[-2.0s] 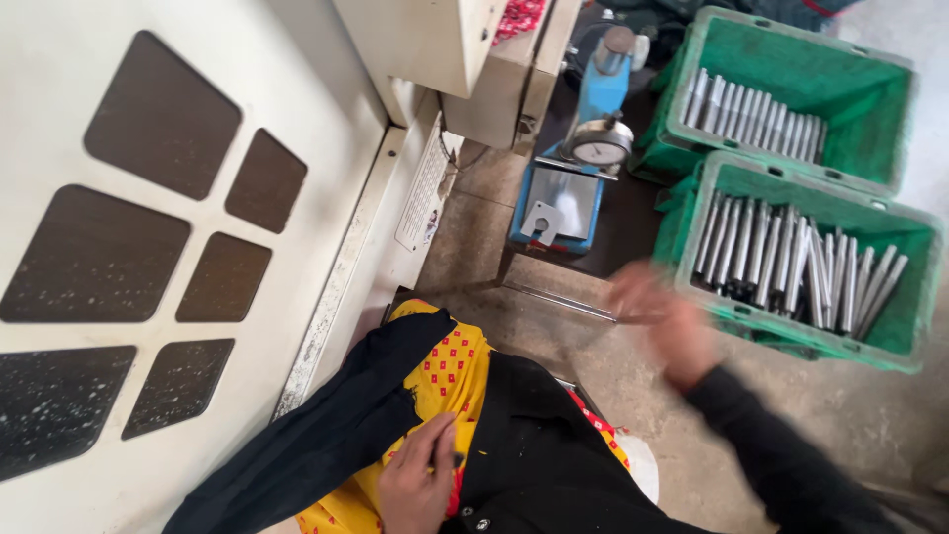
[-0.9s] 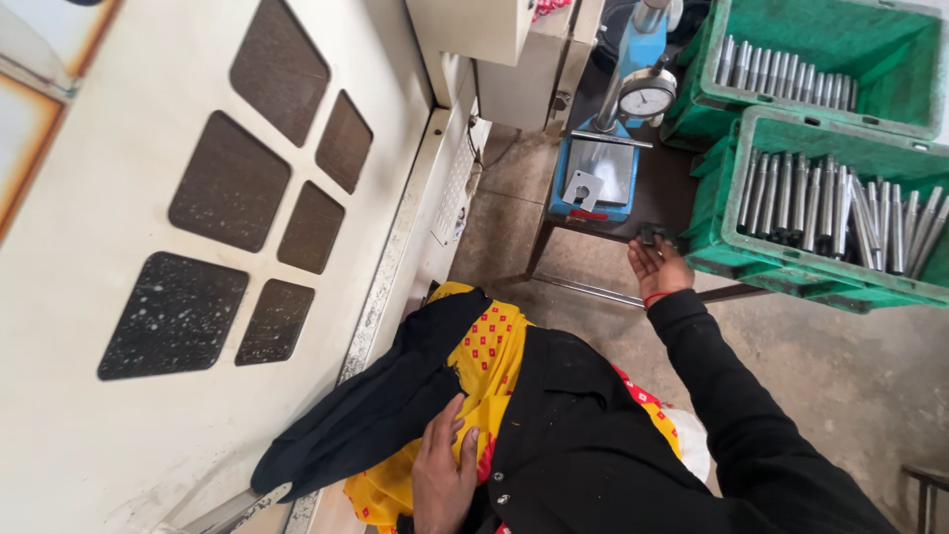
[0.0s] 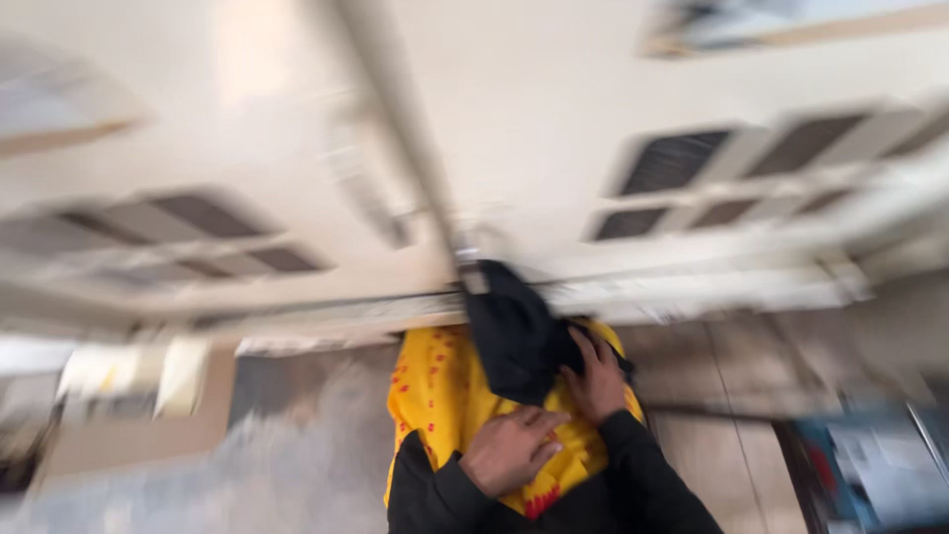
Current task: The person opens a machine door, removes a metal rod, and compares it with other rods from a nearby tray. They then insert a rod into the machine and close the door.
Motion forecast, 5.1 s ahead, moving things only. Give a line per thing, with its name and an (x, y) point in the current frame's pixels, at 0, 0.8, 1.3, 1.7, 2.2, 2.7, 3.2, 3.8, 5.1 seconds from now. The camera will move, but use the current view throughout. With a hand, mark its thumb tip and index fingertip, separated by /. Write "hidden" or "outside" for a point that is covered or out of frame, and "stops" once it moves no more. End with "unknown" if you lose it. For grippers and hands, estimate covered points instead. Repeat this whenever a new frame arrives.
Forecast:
cream sliding door with two warning labels: (193, 208) (193, 208) (178, 167) (170, 168) (176, 160) (157, 164) (163, 165) (167, 166) (154, 164)
black cloth: (519, 334) (511, 310) (447, 374) (455, 354) (474, 314) (481, 309) (483, 305) (476, 305) (473, 311)
left hand: (558, 444)/(563, 414) (429, 304)/(383, 252) (451, 190)/(446, 152) (448, 199)/(444, 170) (456, 178)/(459, 177) (431, 201)/(430, 190) (444, 203)/(446, 189) (457, 195)/(454, 180) (446, 205)/(443, 168)
right hand: (559, 363)/(569, 325) (544, 273)/(549, 261) (478, 247)/(485, 222) (476, 243)/(488, 218) (502, 228)/(504, 210) (513, 212)/(483, 189) (516, 207)/(489, 190) (508, 209)/(486, 205) (504, 217)/(482, 204)

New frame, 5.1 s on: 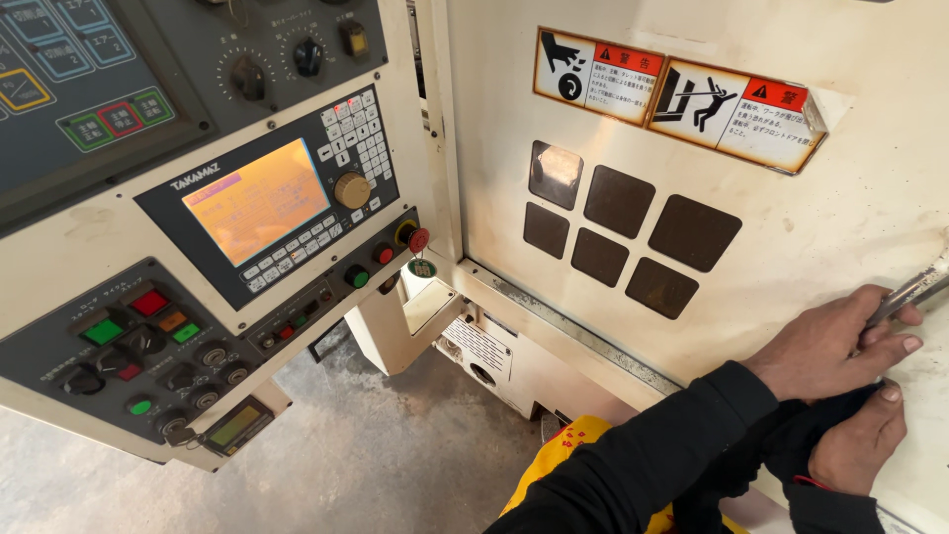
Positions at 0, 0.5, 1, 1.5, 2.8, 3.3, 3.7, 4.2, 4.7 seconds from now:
black cloth: (764, 445) (767, 443) (778, 440) (800, 445) (795, 435) (783, 432) (805, 429) (829, 434) (927, 387)
left hand: (928, 343)/(914, 318) (925, 347)/(909, 320) (909, 350)/(891, 332) (910, 350)/(892, 330) (910, 353)/(899, 334) (915, 357)/(904, 331) (913, 359)/(904, 333) (911, 349)/(896, 323) (907, 348)/(888, 321)
right hand: (893, 392)/(853, 368) (892, 389)/(849, 370) (888, 392)/(845, 376) (881, 405)/(837, 378) (885, 416)/(836, 388) (885, 416)/(849, 382) (877, 423)/(836, 404) (858, 431)/(851, 415) (780, 468)/(760, 418)

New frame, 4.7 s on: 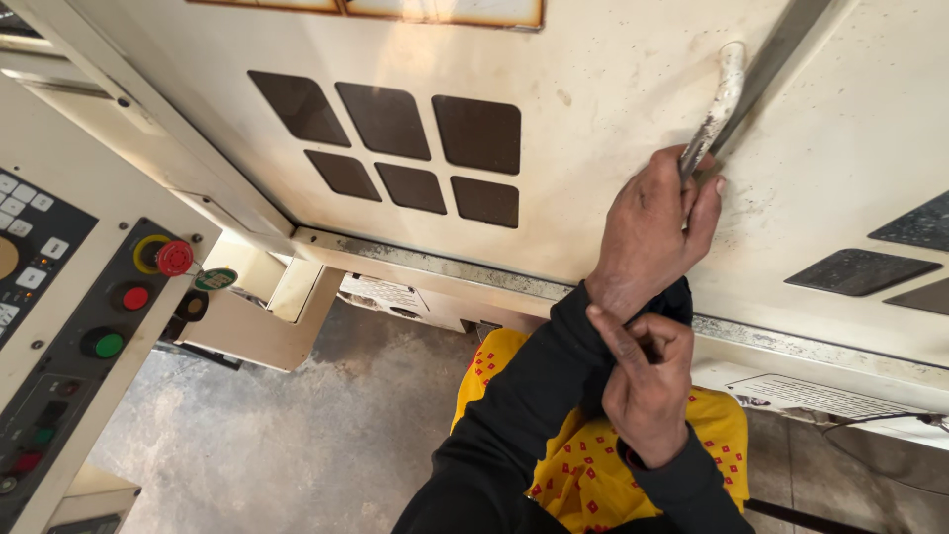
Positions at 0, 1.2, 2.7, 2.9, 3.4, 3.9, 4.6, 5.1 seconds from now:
left hand: (718, 185)/(697, 160) (697, 203)/(684, 195) (691, 201)/(695, 195) (694, 198)/(699, 187) (698, 196)/(704, 175) (692, 197)/(699, 179) (672, 208)/(676, 207) (671, 210)/(672, 216)
right hand: (634, 347)/(600, 313) (624, 107)/(628, 98) (650, 71)/(640, 93) (654, 70)/(645, 93) (661, 70)/(652, 93) (653, 64)/(645, 88) (632, 84)/(627, 98) (628, 89)/(627, 101)

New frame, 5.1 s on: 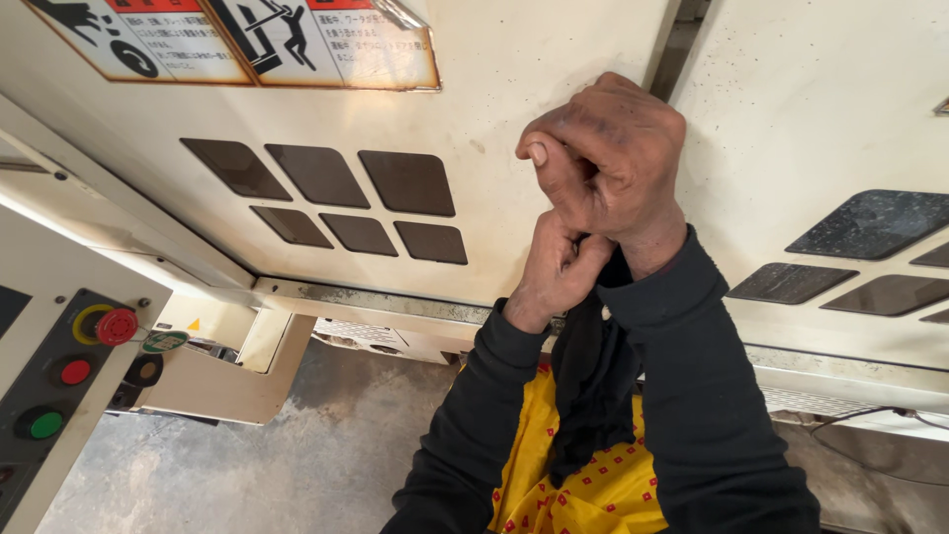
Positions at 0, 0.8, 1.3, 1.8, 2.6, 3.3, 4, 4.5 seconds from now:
cream sliding door with two warning labels: (317, 160) (316, 161) (316, 160) (316, 161) (317, 160) (318, 159) (325, 155) (340, 147)
left hand: (604, 238)/(606, 243) (602, 241)/(605, 247) (603, 241)/(602, 249) (601, 241)/(603, 247) (602, 239)/(608, 242) (607, 235)/(611, 232) (611, 231)/(619, 207) (627, 219)/(629, 177)
right hand: (524, 138)/(530, 147) (526, 138)/(531, 143) (530, 138)/(533, 140) (530, 135)/(533, 143) (532, 133)/(534, 146) (535, 133)/(535, 145) (550, 123)/(550, 139) (572, 115)/(570, 124)

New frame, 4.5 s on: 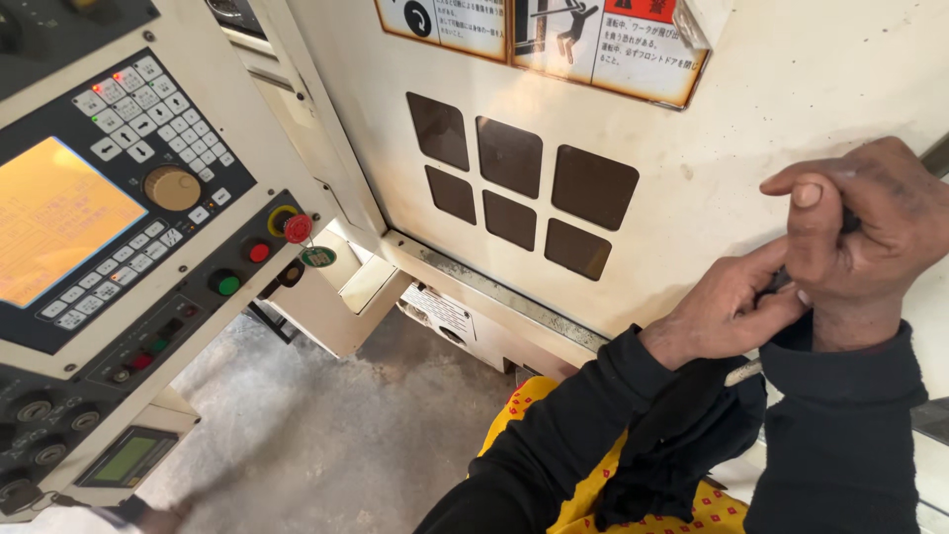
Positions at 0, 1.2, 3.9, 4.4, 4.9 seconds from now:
cream sliding door with two warning labels: (513, 142) (499, 143) (267, 40) stops
cream sliding door with speckled windows: (931, 356) (833, 444) outside stops
left hand: (802, 299)/(820, 258) (822, 309)/(821, 283) unknown
right hand: (803, 178)/(785, 186) (748, 341)/(800, 331) unknown

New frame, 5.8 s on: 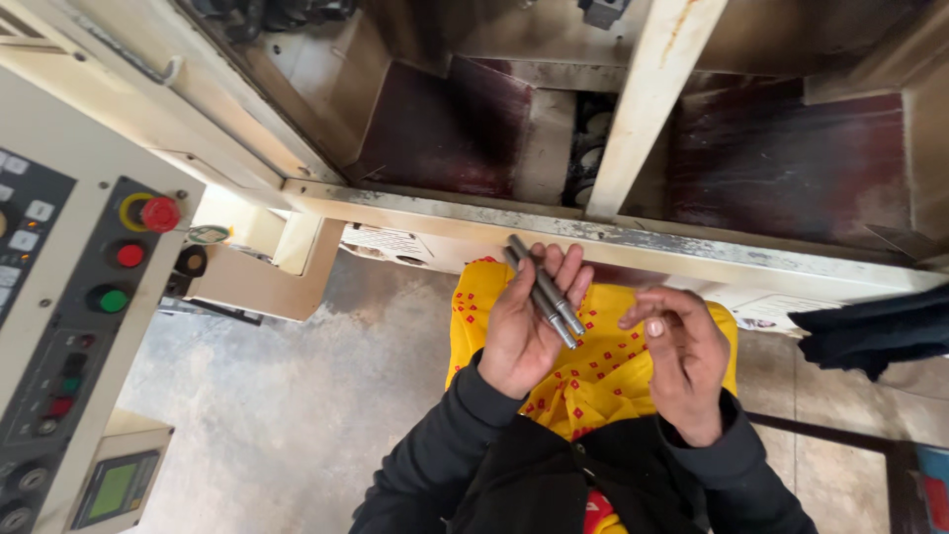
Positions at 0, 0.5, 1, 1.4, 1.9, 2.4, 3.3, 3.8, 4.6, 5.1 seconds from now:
steel rod: (549, 285) (537, 255) (544, 205) (537, 195) (533, 195) (429, 36) outside hidden hidden outside
steel rod: (540, 301) (530, 270) (478, 190) (390, 6) (450, 36) (407, 161) (405, 158) (407, 162) (404, 162) (398, 159)
machined steel rod: outside outside outside outside (438, 24) (405, 173) (405, 173) (410, 176) (407, 175) (399, 172)
left hand: (520, 263)/(538, 256) (511, 233)/(529, 223) (488, 187)/(495, 164) outside (443, 25)/(465, 9) (405, 171)/(407, 149) (403, 174)/(403, 148) (405, 178)/(403, 150) (402, 178)/(399, 149) (399, 172)/(397, 149)
right hand: (648, 323)/(642, 301) (591, 284)/(581, 268) (534, 221)/(529, 205) (528, 194)/(529, 174) (528, 193)/(526, 175) (441, 14)/outside outside unknown

